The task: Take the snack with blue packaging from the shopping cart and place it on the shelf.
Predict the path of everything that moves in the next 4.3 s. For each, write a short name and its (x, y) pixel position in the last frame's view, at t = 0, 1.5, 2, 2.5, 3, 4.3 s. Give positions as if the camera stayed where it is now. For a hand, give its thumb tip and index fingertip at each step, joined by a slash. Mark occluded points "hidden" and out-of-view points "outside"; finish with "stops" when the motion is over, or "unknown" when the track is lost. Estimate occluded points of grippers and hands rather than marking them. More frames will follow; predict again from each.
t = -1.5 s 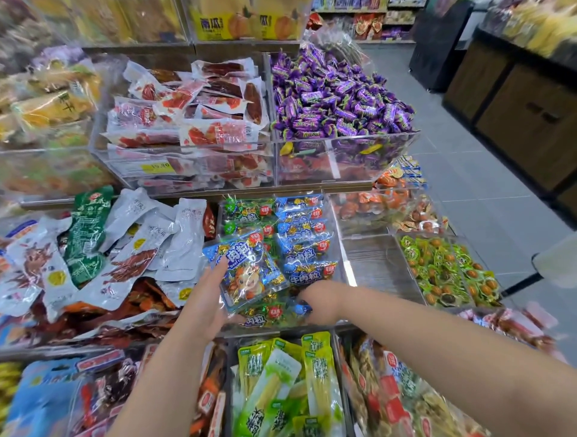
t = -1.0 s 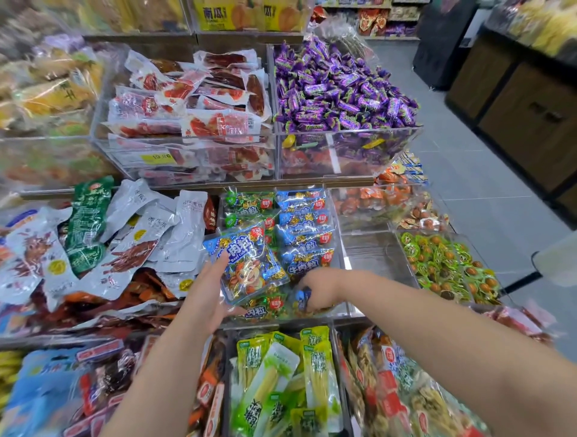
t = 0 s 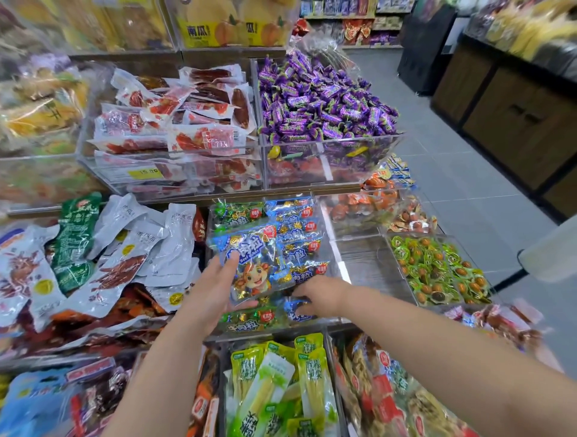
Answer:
left hand: (235, 253)/(232, 249) (312, 290)/(287, 242) (289, 281)/(277, 233) (270, 325)/(242, 251) (266, 328)/(246, 254) outside
right hand: (295, 309)/(294, 297) (307, 272)/(308, 248) (302, 284)/(283, 234) (283, 289)/(285, 227) (285, 269)/(288, 227) outside

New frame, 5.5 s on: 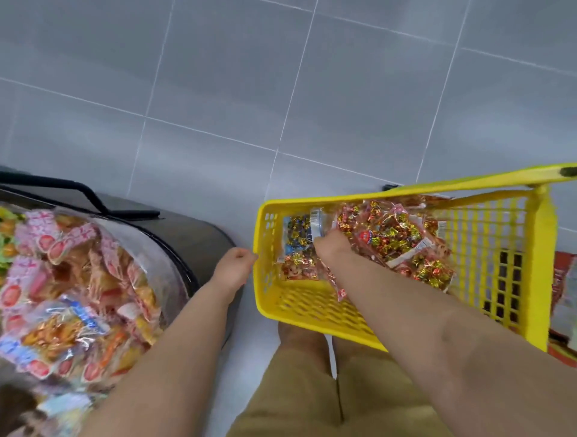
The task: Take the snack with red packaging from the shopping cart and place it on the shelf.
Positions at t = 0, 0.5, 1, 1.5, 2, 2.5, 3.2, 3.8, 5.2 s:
blue beef snack packet: (303, 232) (298, 230) (316, 254) (321, 266) (297, 282) (332, 263) (295, 273) (260, 288) outside
red beef snack packet: hidden hidden (374, 272) (374, 272) (370, 275) (389, 279) (341, 280) (315, 298) outside
red beef snack packet: hidden hidden hidden (421, 300) (421, 300) (411, 298) (398, 296) (432, 264) outside
left hand: (259, 258)/(255, 264) (262, 252)/(261, 255) (273, 237)/(279, 251) (318, 255)/(319, 251) (297, 269)/(294, 257) (350, 247)/(353, 246) (312, 274)/(306, 251) (281, 284)/(277, 260) outside
right hand: (318, 241)/(318, 240) (298, 234)/(322, 230) (317, 268)/(330, 271) (409, 244)/(419, 222) (393, 257)/(392, 243) (418, 284)/(393, 278) (400, 290)/(399, 276) (460, 252)/(443, 236) outside

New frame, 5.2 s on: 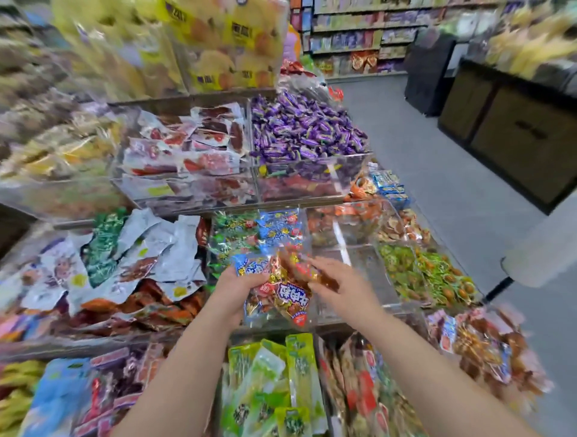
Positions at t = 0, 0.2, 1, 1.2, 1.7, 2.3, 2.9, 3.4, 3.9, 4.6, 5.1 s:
blue beef snack packet: (253, 281) (254, 272) (243, 216) (244, 211) (241, 212) (276, 207) (237, 258) (279, 287) (261, 276) (254, 305) (272, 295)
red beef snack packet: (287, 296) (288, 293) (277, 223) (276, 219) (272, 221) (305, 228) (335, 226) (332, 242) (321, 245) (281, 271) (316, 237)
red beef snack packet: (302, 267) (293, 257) (355, 235) (329, 239) (326, 242) (324, 239) (320, 234) stops
left hand: (270, 277)/(243, 267) (270, 266)/(239, 256) (257, 218)/(248, 216) (257, 215)/(251, 208) (254, 216)/(247, 211) (289, 214)/(279, 203) (244, 243)/(244, 238) (287, 273)/(275, 254) (269, 260)/(256, 241) (264, 299)/(260, 280) (278, 280)/(269, 272)
right hand: (306, 284)/(305, 257) (305, 271)/(302, 258) (350, 242)/(367, 233) (331, 246)/(340, 237) (317, 251)/(332, 248) (315, 212)/(311, 213) (346, 241)/(349, 230) (333, 267)/(350, 246) (330, 257)/(330, 245) (291, 272)/(291, 260) (325, 244)/(327, 235)

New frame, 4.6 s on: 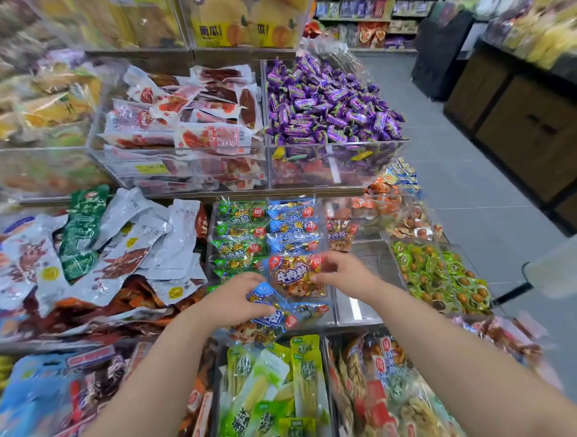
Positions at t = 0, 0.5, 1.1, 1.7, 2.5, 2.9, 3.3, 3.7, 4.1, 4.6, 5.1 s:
blue beef snack packet: (264, 314) (286, 303) (302, 303) (304, 272) (318, 276) (309, 266) (319, 285) (319, 285) hidden hidden hidden
red beef snack packet: (297, 275) (339, 237) (341, 235) (349, 238) (353, 245) (350, 246) (356, 242) (369, 252) (348, 261) (337, 242) (332, 245)
left hand: (277, 307)/(270, 281) (293, 285)/(281, 273) (313, 288)/(300, 265) (302, 268)/(297, 257) (325, 319)/(315, 251) (316, 315)/(317, 282) (310, 301)/(317, 258) (314, 303)/(319, 254) (329, 308)/(311, 239) (339, 236)/(304, 207) (330, 242)/(304, 211)
right hand: (307, 276)/(307, 261) (347, 245)/(350, 234) (351, 245)/(353, 233) (358, 249)/(360, 237) (363, 254)/(364, 243) (359, 254)/(360, 245) (365, 250)/(367, 239) (378, 261)/(381, 248) (360, 266)/(361, 256) (349, 251)/(344, 242) (338, 251)/(355, 243)

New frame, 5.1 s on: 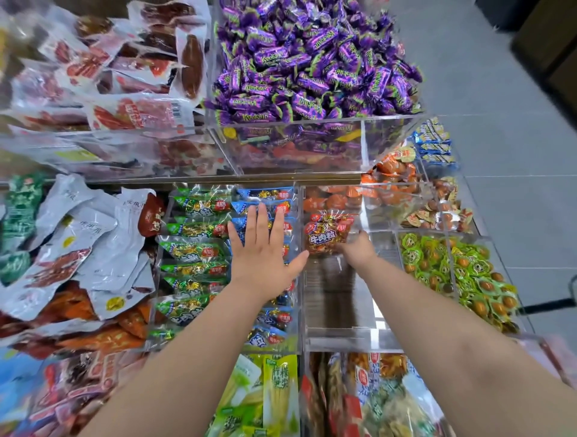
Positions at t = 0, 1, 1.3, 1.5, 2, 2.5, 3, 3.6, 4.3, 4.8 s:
left hand: (304, 249)/(277, 205) outside outside outside outside outside outside outside outside outside
right hand: (329, 245)/(353, 234) outside outside outside outside outside outside outside outside outside

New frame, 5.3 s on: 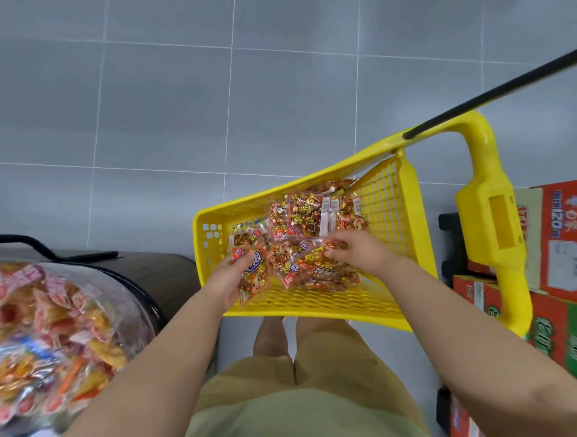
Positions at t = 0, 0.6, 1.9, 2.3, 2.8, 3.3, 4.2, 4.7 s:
red beef snack packet: (252, 272) (255, 240) (142, 325) outside outside outside outside outside
red beef snack packet: (299, 257) (280, 254) (192, 305) outside outside outside outside outside
red beef snack packet: (299, 215) (300, 211) (214, 255) (130, 372) outside outside outside outside
left hand: (257, 252)/(255, 250) (280, 241)/(278, 237) (169, 313)/(186, 299) outside outside outside outside outside
right hand: (322, 253)/(322, 240) (297, 213)/(298, 215) (215, 252)/(191, 273) outside/(104, 356) outside outside outside outside

